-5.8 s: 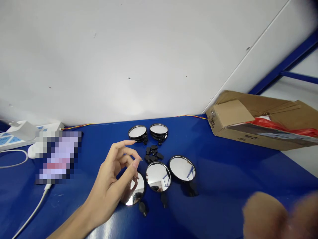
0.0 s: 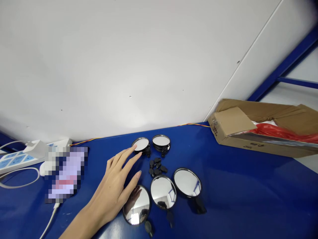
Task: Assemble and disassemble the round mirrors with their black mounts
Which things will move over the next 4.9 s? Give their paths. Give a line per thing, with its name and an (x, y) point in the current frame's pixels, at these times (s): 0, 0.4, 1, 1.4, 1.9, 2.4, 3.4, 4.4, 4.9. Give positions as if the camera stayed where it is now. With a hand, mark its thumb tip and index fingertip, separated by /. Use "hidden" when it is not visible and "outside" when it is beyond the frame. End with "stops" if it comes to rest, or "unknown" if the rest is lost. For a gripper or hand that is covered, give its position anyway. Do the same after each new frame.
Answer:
round mirror with black rim: (141, 144) (141, 144) (149, 147) (147, 162) (138, 184) (132, 172) (136, 185) (141, 191) (159, 161)
black plastic mirror mount: hidden hidden hidden hidden hidden hidden (155, 174) (158, 182) (178, 169)
left hand: (135, 170)/(143, 154) (138, 171)/(144, 151) (135, 180)/(149, 159) (138, 182)/(148, 170) (137, 183)/(145, 160) (134, 178)/(138, 156) (141, 190)/(146, 165) (152, 199)/(151, 170) (144, 180)/(134, 152)

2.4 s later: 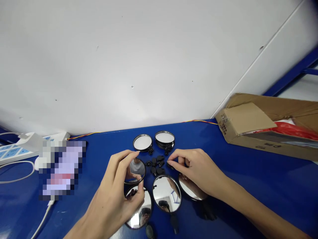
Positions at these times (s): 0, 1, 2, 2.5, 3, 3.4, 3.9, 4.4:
round mirror with black rim: (133, 171) (137, 187) (142, 193) (163, 161) (198, 187) (191, 183) stops
round mirror with black rim: (164, 137) (164, 137) (164, 137) (164, 137) (164, 137) (164, 137) (165, 138) (142, 176)
black plastic mirror mount: hidden (159, 175) (163, 185) (186, 171) (218, 215) (209, 212) stops
left hand: (135, 178)/(140, 154) (143, 192)/(149, 165) (155, 203)/(156, 171) (147, 181)/(136, 149) (141, 171)/(133, 151) (141, 172)/(135, 155) (141, 174)/(137, 157) (144, 171)/(140, 150)
right hand: (168, 161)/(170, 166) (160, 179)/(156, 173) (162, 193)/(157, 186) (182, 173)/(183, 173) (212, 211)/(219, 219) (213, 196)/(217, 202) (169, 144)/(177, 152) (162, 177)/(162, 174)

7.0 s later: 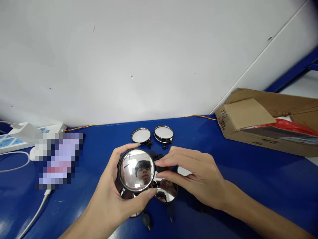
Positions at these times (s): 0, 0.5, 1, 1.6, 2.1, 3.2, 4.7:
round mirror with black rim: (137, 170) (140, 159) (141, 159) (141, 162) (157, 187) (167, 188) (167, 189)
round mirror with black rim: (164, 132) (164, 132) (164, 132) (164, 132) (164, 132) (165, 132) (141, 176)
black plastic mirror mount: (164, 169) (163, 161) (164, 162) (164, 175) (175, 213) stops
left hand: (155, 183)/(137, 148) (150, 173)/(134, 142) (150, 175)/(137, 141) (146, 173)/(133, 141) (152, 201)/(160, 162) (156, 203)/(163, 166) (151, 183)/(153, 155)
right hand: (159, 173)/(158, 165) (165, 160)/(160, 160) (165, 161)/(161, 161) (161, 173)/(160, 174) (205, 168)/(174, 160) (171, 140)/(177, 144) (161, 172)/(159, 167)

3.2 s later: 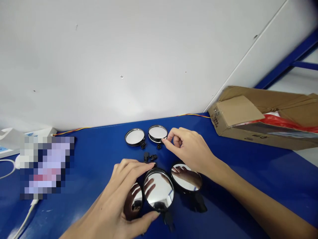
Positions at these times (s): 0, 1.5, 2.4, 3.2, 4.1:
round mirror with black rim: (158, 132) (133, 179) (123, 168) (128, 177) (131, 183)
black plastic mirror mount: hidden hidden hidden (152, 163) (151, 172)
left hand: (149, 205)/(155, 168) (144, 185)/(144, 156) (133, 169)/(130, 149) (130, 179)/(137, 159) (131, 182)/(144, 166)
right hand: (164, 140)/(171, 143) (152, 173)/(151, 169) (161, 155)/(161, 157) (155, 168)/(148, 162) (152, 179)/(145, 171)

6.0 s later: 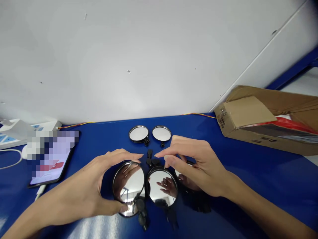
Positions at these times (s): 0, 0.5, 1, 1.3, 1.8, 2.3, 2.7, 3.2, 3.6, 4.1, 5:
round mirror with black rim: (129, 182) (129, 195) (130, 198) (130, 198) (130, 197) (130, 198) (130, 198) (130, 196) (131, 194) stops
round mirror with black rim: (161, 133) (161, 133) (161, 133) (161, 133) (161, 134) (164, 136) (165, 134) (168, 129) (163, 123) (137, 170) (119, 156)
black plastic mirror mount: (141, 205) (140, 222) (140, 226) (141, 227) (140, 227) (138, 228) (138, 228) (137, 224) (138, 221) stops
left hand: (123, 197)/(139, 155) (121, 212)/(145, 161) (120, 222)/(147, 169) (124, 224)/(151, 172) (118, 214)/(150, 175) (117, 212)/(148, 174) (116, 214)/(149, 175) (119, 210)/(150, 174) (126, 211)/(141, 156) (143, 170)/(139, 145) (136, 172)/(125, 138)
right hand: (165, 156)/(158, 163) (169, 138)/(166, 145) (167, 142)/(171, 139) (166, 146)/(162, 143) (167, 147)/(161, 148) (168, 146)/(170, 150) (173, 144)/(176, 141) (177, 136)/(185, 135) (178, 135)/(197, 145) (159, 171)/(172, 175) (165, 155)/(154, 160)

